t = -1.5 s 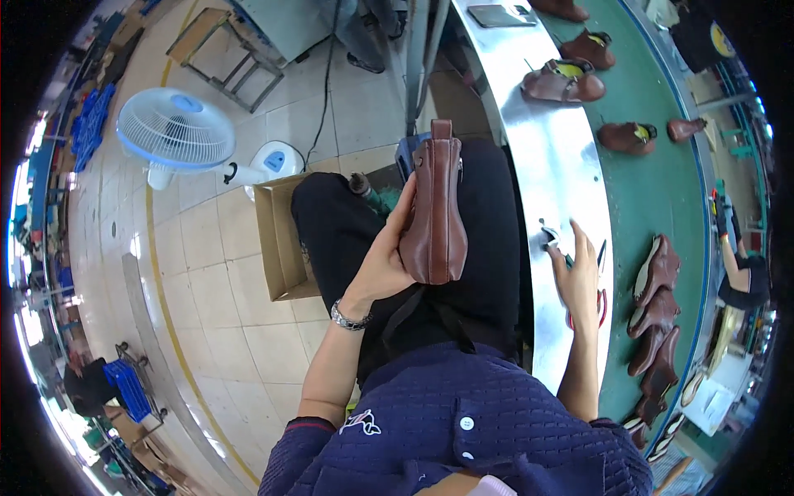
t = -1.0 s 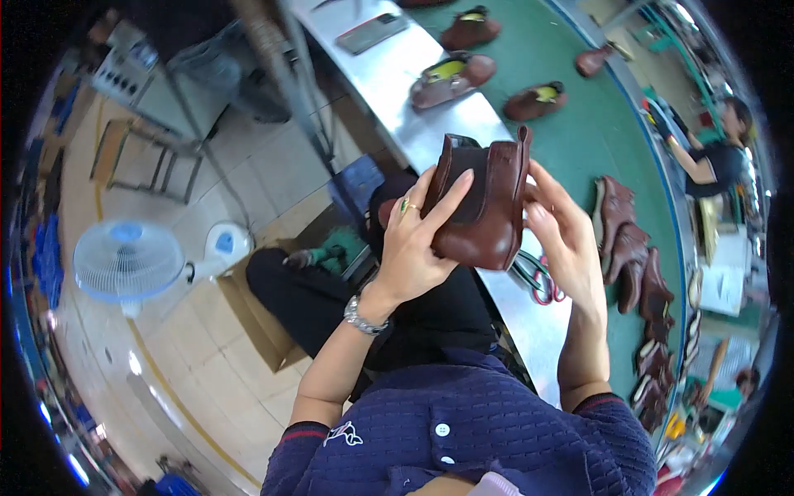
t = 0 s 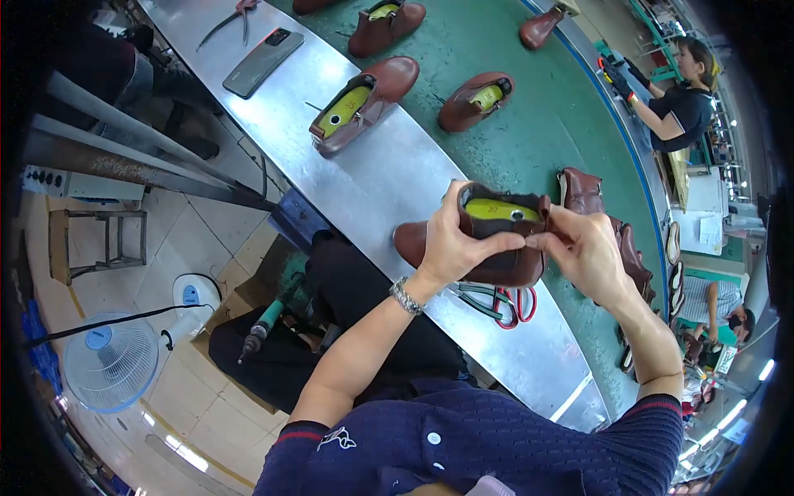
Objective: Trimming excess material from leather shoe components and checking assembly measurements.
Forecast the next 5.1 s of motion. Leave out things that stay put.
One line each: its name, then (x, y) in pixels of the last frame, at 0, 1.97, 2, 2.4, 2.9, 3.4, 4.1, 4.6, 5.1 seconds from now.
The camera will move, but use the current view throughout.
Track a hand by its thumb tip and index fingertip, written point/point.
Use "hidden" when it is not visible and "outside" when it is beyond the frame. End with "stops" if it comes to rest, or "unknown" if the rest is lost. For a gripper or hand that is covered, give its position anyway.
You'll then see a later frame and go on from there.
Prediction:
brown leather ankle boot: (478, 242) (289, 383) (286, 389) (284, 384) (290, 360) (276, 387) (272, 391) stops
green-handled lasting pliers: (478, 298) (286, 382) (283, 383) (293, 371) (304, 369) (261, 364) (258, 352) (226, 355) (205, 348)
left hand: (520, 243)/(484, 194) (260, 376)/(270, 357) (259, 379)/(265, 362) (252, 375)/(261, 357) (259, 357)/(267, 336) (222, 360)/(209, 346) (229, 371)/(221, 361) (226, 367)/(220, 360) (220, 369)/(210, 363)
right hand: (535, 240)/(544, 227) (308, 399)/(278, 340) (304, 399)/(274, 341) (311, 392)/(281, 331) (316, 391)/(291, 334) (259, 378)/(245, 329) (278, 371)/(241, 340) (242, 360)/(192, 344) (240, 369)/(187, 356)

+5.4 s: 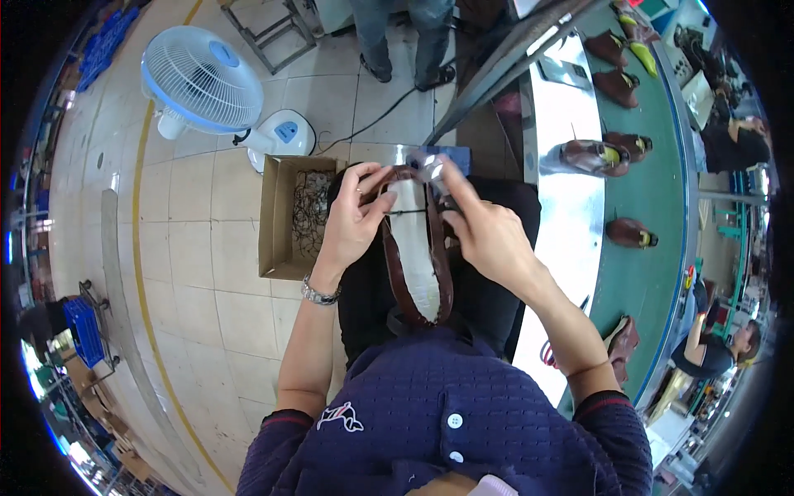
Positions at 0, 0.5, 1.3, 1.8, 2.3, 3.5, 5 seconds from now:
brown leather ankle boot: (416, 246) (400, 238) (412, 246) (413, 245) (417, 242) (436, 231) (462, 183)
green-handled lasting pliers: (434, 180) (554, 281) (554, 281) (554, 281) (554, 281) (559, 274) (500, 197)
red-handled scissors: (548, 352) (548, 352) (472, 291) (453, 289) (567, 309) (561, 339) (561, 339)
black zip tie: (407, 212) (407, 212) (407, 212) (407, 212) (381, 209) hidden hidden
left hand: (391, 197)/(378, 171) (378, 219)/(369, 218) (408, 236)/(383, 208) (409, 227)/(394, 192) (382, 211)/(377, 208) (425, 267)/(413, 258) (455, 208)/(465, 161)
right hand: (455, 215)/(449, 157) (544, 304)/(568, 293) (498, 328)/(459, 314) (446, 290)/(449, 322) (558, 309)/(560, 305) (554, 271)/(574, 258) (502, 218)/(504, 175)

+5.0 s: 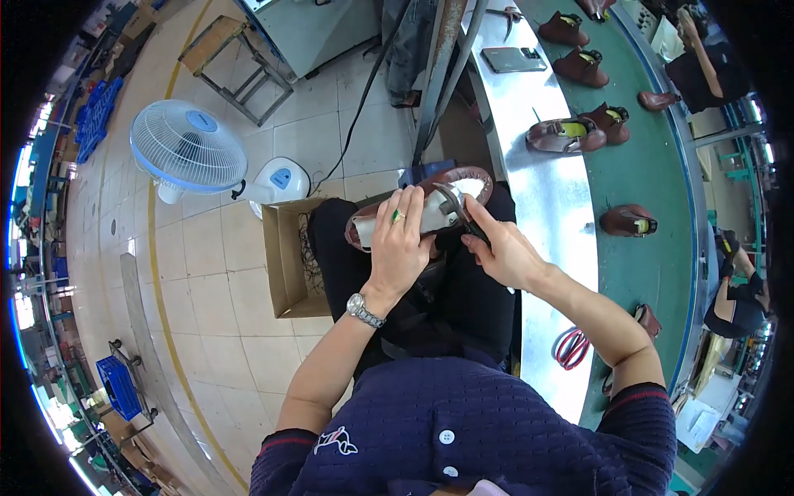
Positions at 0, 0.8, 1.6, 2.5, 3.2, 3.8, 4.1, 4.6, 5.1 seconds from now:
brown leather ankle boot: (424, 211) (418, 200) (418, 197) (413, 197) (400, 201) (407, 236) (360, 263) (375, 270) (379, 270)
green-handled lasting pliers: (464, 217) (462, 185) (430, 188) (405, 195) (387, 198) (435, 209) (382, 280) (363, 283) (316, 239)
left hand: (425, 236)/(420, 189) (427, 220)/(419, 189) (429, 220)/(421, 189) (396, 227)/(385, 190) (393, 236)/(353, 188) (405, 277)/(336, 223) (334, 273)/(333, 266) (346, 274)/(359, 246) (367, 247)/(368, 222)
right hand: (470, 238)/(464, 194) (472, 195)/(463, 150) (456, 206)/(440, 156) (437, 223)/(419, 172) (421, 219)/(396, 171) (466, 229)/(449, 186) (422, 293)/(398, 247) (420, 295)/(377, 264) (371, 247)/(316, 213)

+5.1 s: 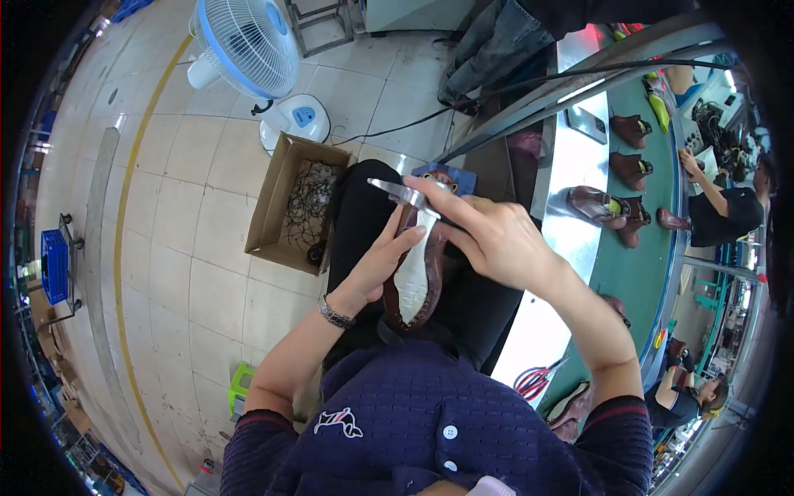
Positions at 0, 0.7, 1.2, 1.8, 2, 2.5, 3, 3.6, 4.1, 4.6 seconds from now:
brown leather ankle boot: (417, 254) (412, 253) (415, 253) (413, 249) (413, 251) (413, 245) (416, 241) (440, 242) (524, 266) (603, 366)
green-handled lasting pliers: (422, 203) (423, 219) (418, 228) (406, 264) (409, 249) (401, 295) (409, 300) (542, 311) (570, 324) (570, 324)
left hand: (422, 228)/(418, 203) (420, 244)/(411, 207) (399, 259)/(419, 240) (396, 282)/(404, 252) (384, 266)/(408, 257) (405, 315)/(408, 294) (415, 324)/(420, 299) (447, 296)/(436, 231) (500, 318)/(530, 226) (542, 333)/(562, 278)
right hand: (448, 233)/(419, 176) (445, 247)/(421, 197) (439, 260)/(417, 208) (442, 291)/(405, 240) (443, 286)/(412, 233) (436, 315)/(393, 274) (439, 315)/(404, 278) (529, 322)/(551, 305) (497, 328)/(546, 284) (588, 387)/(592, 384)

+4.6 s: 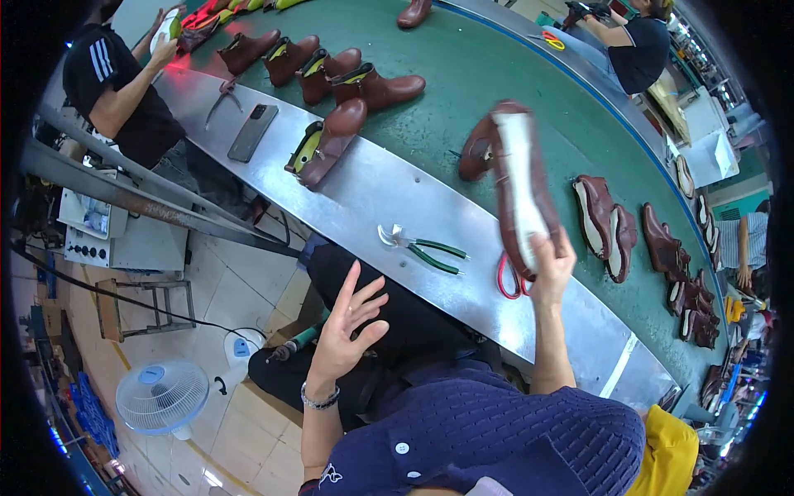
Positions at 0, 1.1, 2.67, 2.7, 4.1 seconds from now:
brown leather ankle boot: (478, 151) (432, 266) (379, 224) (384, 222) (375, 204)
left hand: (388, 329)/(352, 267) (422, 315)/(392, 230) (396, 264)/(357, 207) (402, 255)/(370, 200) (378, 204)/(345, 171)
right hand: (533, 235)/(543, 210) (472, 185)/(472, 191) (414, 220)/(400, 205) (412, 216)/(401, 198) (389, 207)/(418, 195)

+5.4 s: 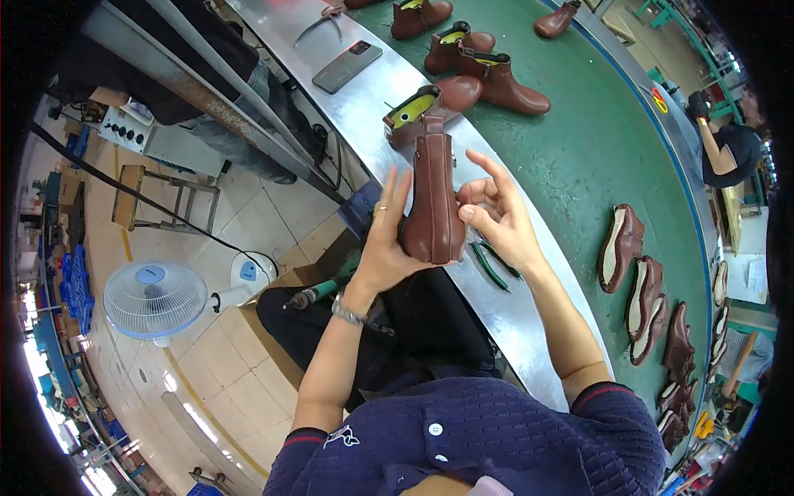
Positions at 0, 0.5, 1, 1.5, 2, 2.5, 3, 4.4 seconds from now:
brown leather ankle boot: (433, 198) (285, 298) (302, 354) (316, 333) stops
green-handled lasting pliers: (489, 260) (474, 243) (490, 256) (307, 314) (309, 300) (310, 301) (305, 301) (242, 277)
left hand: (446, 249)/(408, 170) (247, 337)/(263, 295) (262, 335)/(285, 319) (274, 308)/(265, 291) (272, 305)/(272, 287) (276, 305)/(269, 288) (275, 305)/(267, 284) (271, 301)/(270, 284)
right hand: (454, 220)/(466, 159) (478, 258)/(484, 233) (492, 253)/(490, 236) (309, 329)/(305, 293) (311, 315)/(294, 285) (316, 317)/(296, 285) (307, 316)/(287, 287) (257, 304)/(219, 267)

